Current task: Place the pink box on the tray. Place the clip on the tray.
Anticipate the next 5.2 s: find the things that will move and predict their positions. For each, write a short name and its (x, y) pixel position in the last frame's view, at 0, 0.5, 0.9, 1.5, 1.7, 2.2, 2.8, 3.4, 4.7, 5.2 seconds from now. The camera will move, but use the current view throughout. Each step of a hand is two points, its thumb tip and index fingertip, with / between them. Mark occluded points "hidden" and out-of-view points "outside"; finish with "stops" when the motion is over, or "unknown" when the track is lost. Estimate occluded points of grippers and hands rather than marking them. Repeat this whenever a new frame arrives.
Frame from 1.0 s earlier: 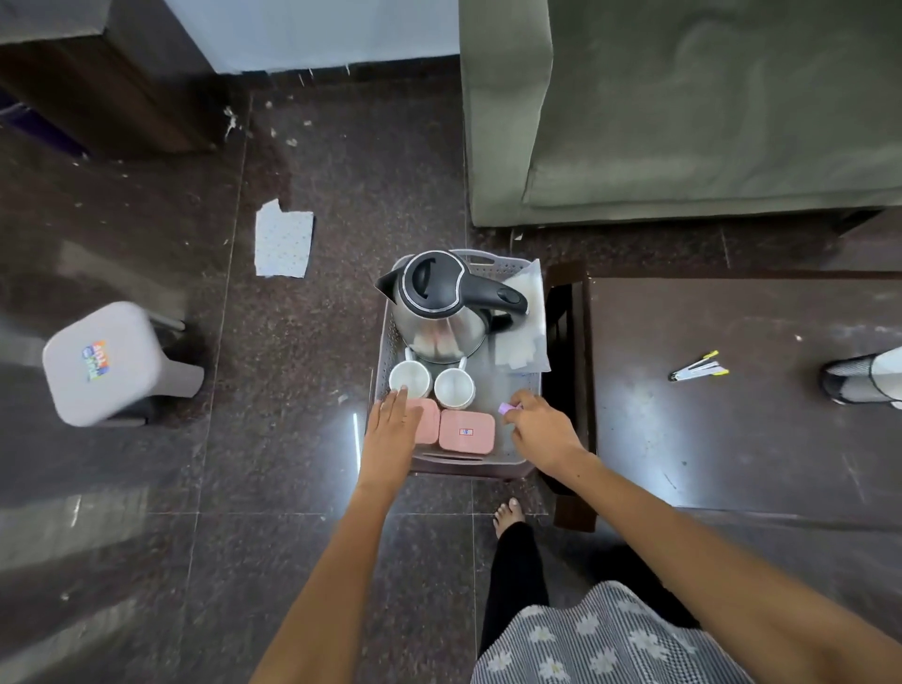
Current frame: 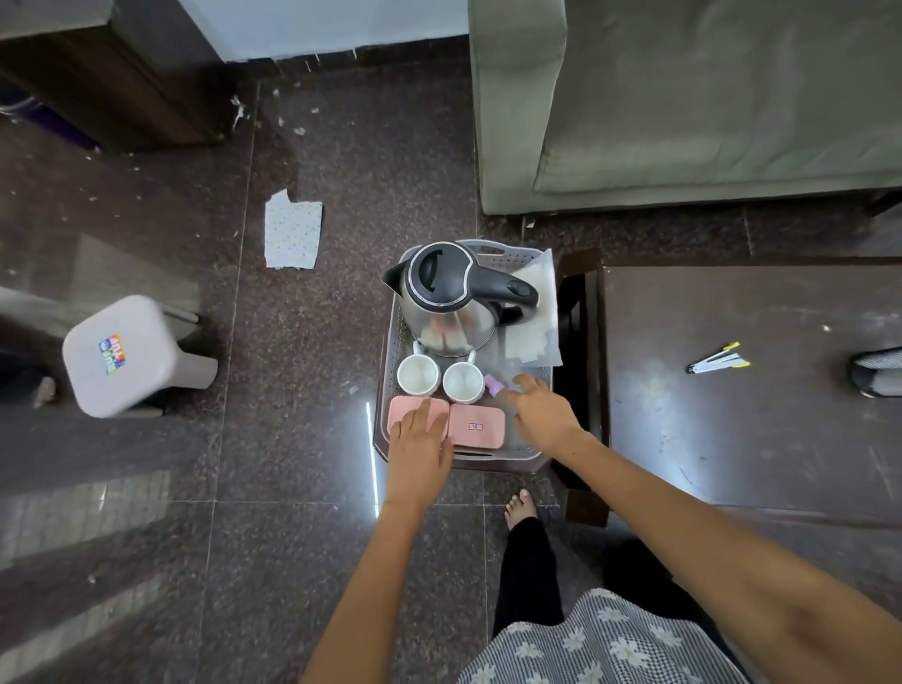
bunch of white pens with yellow caps: (717, 361) (717, 361) (717, 361) (749, 384) (773, 407) (862, 439) outside outside (547, 435) (485, 443)
small blue stapler: hidden outside outside outside outside outside outside outside (589, 399) (523, 381)
left hand: (449, 444)/(445, 423) (641, 429)/(634, 414) (707, 416)/(699, 402) (726, 433)/(715, 426) (753, 433)/(749, 451) (889, 446)/(884, 448) outside outside (561, 436)/(557, 433) (491, 441)/(492, 437)
right hand: (528, 411)/(501, 384) (683, 427)/(669, 416) (734, 399)/(721, 373) (744, 422)/(741, 414) (776, 423)/(786, 411) outside outside outside (597, 421)/(573, 399) (525, 404)/(517, 396)

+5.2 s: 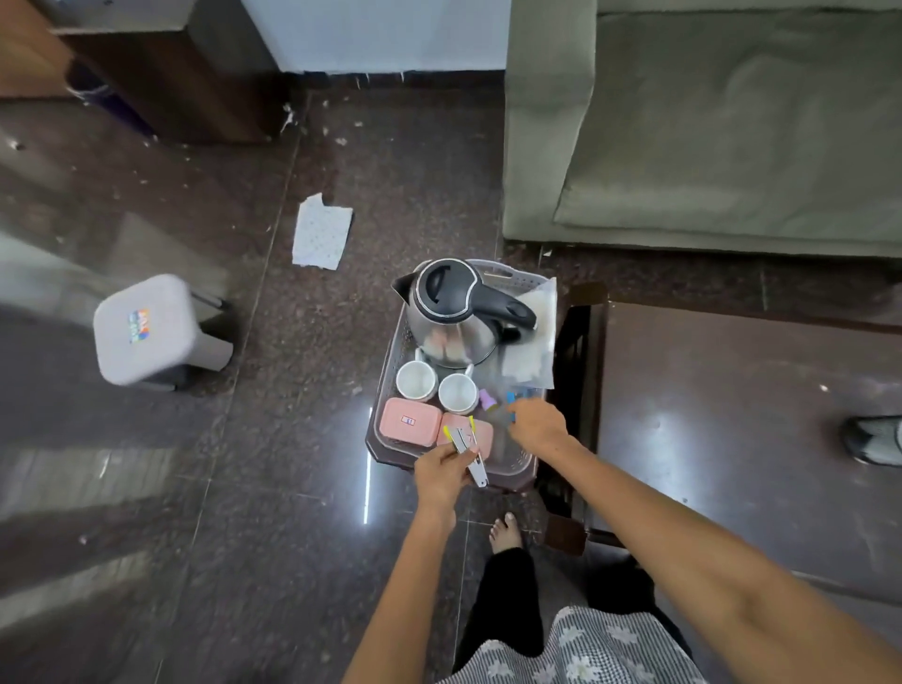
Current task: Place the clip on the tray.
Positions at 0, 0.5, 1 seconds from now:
bunch of white pens with yellow caps: (468, 453) (493, 414) (498, 427)
left hand: (474, 452)/(476, 447) (472, 416)/(497, 424) (488, 453)/(472, 446)
right hand: (513, 421)/(506, 413) (494, 443)/(507, 444) (525, 427)/(521, 418)

